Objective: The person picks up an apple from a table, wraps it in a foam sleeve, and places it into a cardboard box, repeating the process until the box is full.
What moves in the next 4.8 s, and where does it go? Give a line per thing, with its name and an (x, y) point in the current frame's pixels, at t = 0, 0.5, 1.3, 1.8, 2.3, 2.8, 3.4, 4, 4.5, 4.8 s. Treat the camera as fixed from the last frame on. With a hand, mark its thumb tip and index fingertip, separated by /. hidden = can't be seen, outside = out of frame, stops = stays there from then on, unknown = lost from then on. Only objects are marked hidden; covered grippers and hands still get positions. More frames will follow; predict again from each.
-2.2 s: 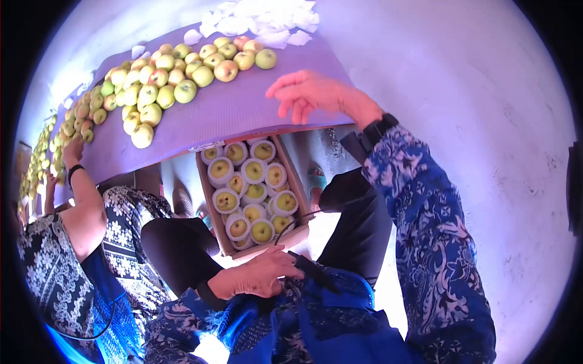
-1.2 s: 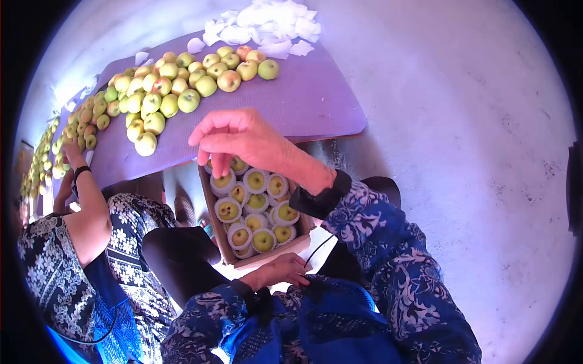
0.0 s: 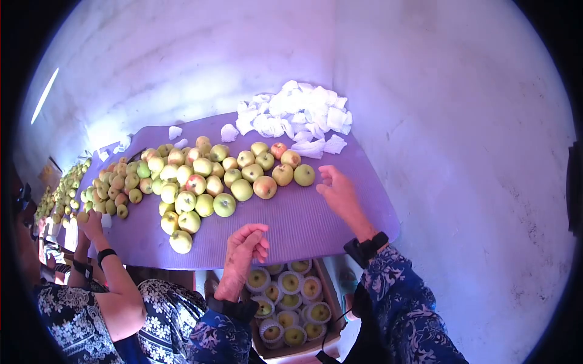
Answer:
green apple: (304, 175) (301, 173) (272, 241) (266, 239) (276, 239) (276, 236) (270, 238) (277, 238) (272, 237) (269, 236)
white foam net sleeve: (309, 147) (309, 147) (309, 147) (309, 147) (307, 155) (320, 193) (314, 193) (311, 193) (259, 223) (253, 220)
white foam net sleeve: (309, 152) (309, 152) (309, 152) (309, 152) (308, 157) (320, 195) (312, 194) (309, 194) (296, 203) (296, 203)
left hand: (259, 232)/(267, 230) (250, 232)/(256, 228) (268, 238)/(270, 232) (261, 236)/(263, 230) (274, 239)/(271, 230) (274, 235)/(269, 226) (274, 240)/(265, 228) (279, 238)/(267, 226) (246, 224)/(251, 220) (239, 223)/(243, 219)
right hand: (319, 186)/(323, 171) (297, 184)/(307, 162) (272, 255)/(264, 226) (315, 160)/(317, 129) (318, 162)/(316, 155) (331, 205)/(332, 182) (318, 209)/(322, 196) (314, 202)/(312, 198) (270, 238)/(263, 232) (263, 222)/(271, 194)

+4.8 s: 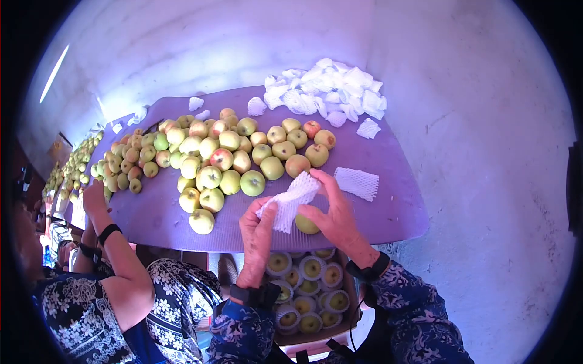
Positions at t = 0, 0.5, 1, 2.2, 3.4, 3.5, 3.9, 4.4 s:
green apple: (308, 221) hidden hidden (311, 220) (326, 204) (329, 202) (321, 208) (307, 227)
white foam net sleeve: (290, 202) (290, 218) (292, 222) (272, 233) (287, 221) (285, 220) (290, 218) (300, 203)
left hand: (273, 205)/(277, 200) (292, 216)/(284, 207) (273, 203)/(277, 197) (267, 226)/(262, 220) (281, 211)/(273, 212) (280, 211)/(271, 212) (285, 209)/(276, 210) (293, 203)/(289, 206)
right hand: (303, 206)/(314, 175) (291, 223)/(295, 194) (303, 217)/(305, 194) (313, 223)/(317, 199) (321, 208)/(319, 194) (323, 207)/(321, 192) (322, 225)/(319, 187) (314, 244)/(304, 208)

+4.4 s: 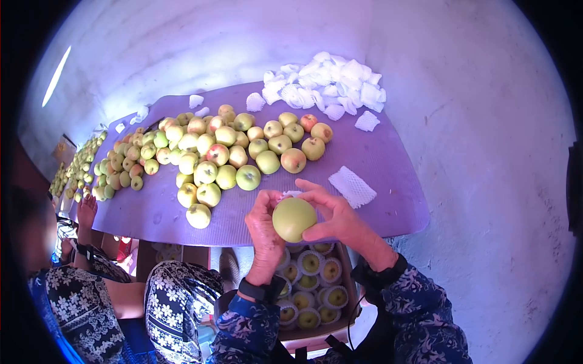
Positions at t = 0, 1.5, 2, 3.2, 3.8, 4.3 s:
green apple: (294, 219) (301, 217) (304, 220) (303, 217) (304, 206) (296, 212)
white foam net sleeve: (291, 196) (301, 215) (304, 216) (299, 210) (296, 199) (288, 202)
left hand: (284, 195)/(280, 199) (295, 215)/(289, 194) (303, 221)/(299, 200) (286, 209)/(285, 206) (266, 202)/(289, 204) (270, 205)/(290, 194)
right hand: (303, 237)/(294, 200) (314, 208)/(305, 195) (313, 201)/(314, 199) (299, 225)/(302, 196) (302, 221)/(305, 188) (287, 224)/(309, 180)

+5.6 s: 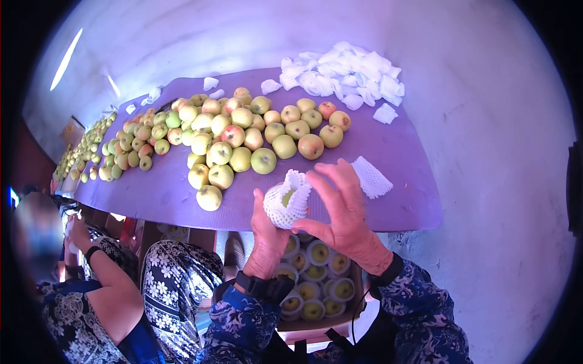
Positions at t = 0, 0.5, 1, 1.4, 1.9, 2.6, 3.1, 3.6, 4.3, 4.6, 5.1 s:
green apple: (285, 205) (295, 204) (302, 206) (309, 213) (311, 205) (300, 199) (313, 196) (306, 207) (313, 209) (310, 208) (303, 204)
white foam net sleeve: (287, 200) (298, 200) (300, 205) (303, 214) (306, 207) (298, 200) (311, 197) (306, 207) (313, 208) (309, 207) (303, 204)
left hand: (254, 190)/(286, 182) (261, 188)/(292, 182) (265, 187)/(294, 187) (275, 188)/(305, 189) (278, 186)/(306, 186) (260, 187)/(290, 178) (283, 189)/(304, 182) (300, 200)/(301, 192) (309, 203)/(306, 188) (300, 203)/(301, 187) (290, 198)/(294, 185)
right hand: (295, 225)/(311, 178) (317, 230)/(313, 217) (317, 224)/(311, 209) (312, 229)/(306, 202) (308, 228)/(310, 187) (313, 213)/(325, 182) (323, 198)/(325, 185) (321, 205)/(321, 187) (327, 206)/(330, 185) (330, 200)/(330, 186) (321, 209)/(323, 188)

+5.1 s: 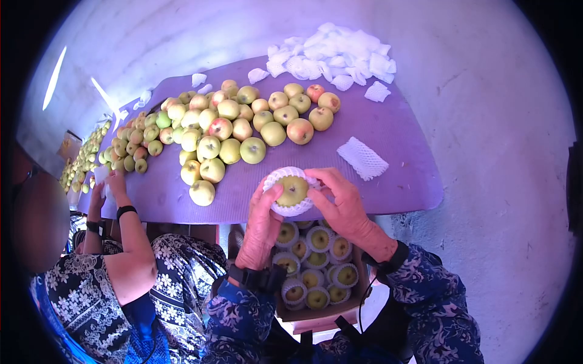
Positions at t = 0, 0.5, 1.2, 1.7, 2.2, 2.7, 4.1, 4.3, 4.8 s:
green apple: (291, 191) (295, 188) (297, 193) (297, 194) (298, 216) (291, 239) (310, 239) (310, 226) hidden
white foam net sleeve: (291, 191) (295, 188) (297, 193) (294, 195) (296, 216) (289, 239) (310, 239) (310, 226) hidden
left hand: (277, 186)/(282, 172) (283, 186)/(283, 170) (283, 187)/(291, 174) (285, 186)/(295, 175) (285, 227)/(279, 210) (289, 243)/(282, 227) (312, 240)/(304, 236) (313, 225)/(305, 222) (315, 223)/(307, 207)
right hand: (310, 195)/(310, 173) (302, 199)/(308, 166) (299, 223)/(303, 162) (294, 213)/(292, 167) (295, 235)/(288, 188) (293, 258)/(280, 216) (355, 235)/(353, 224) (355, 237)/(352, 223) (358, 238)/(350, 219)

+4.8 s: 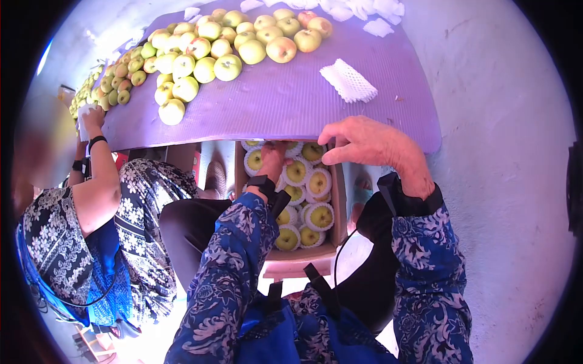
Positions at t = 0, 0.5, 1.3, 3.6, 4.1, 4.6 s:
left hand: (293, 152)/(286, 135) (297, 150)/(293, 135) (298, 135)/(290, 126) unknown
right hand: (327, 161)/(324, 141) (323, 162)/(321, 140) (322, 157)/(320, 140) (312, 168)/(309, 150) (316, 153)/(305, 138) (343, 99)/(342, 84)

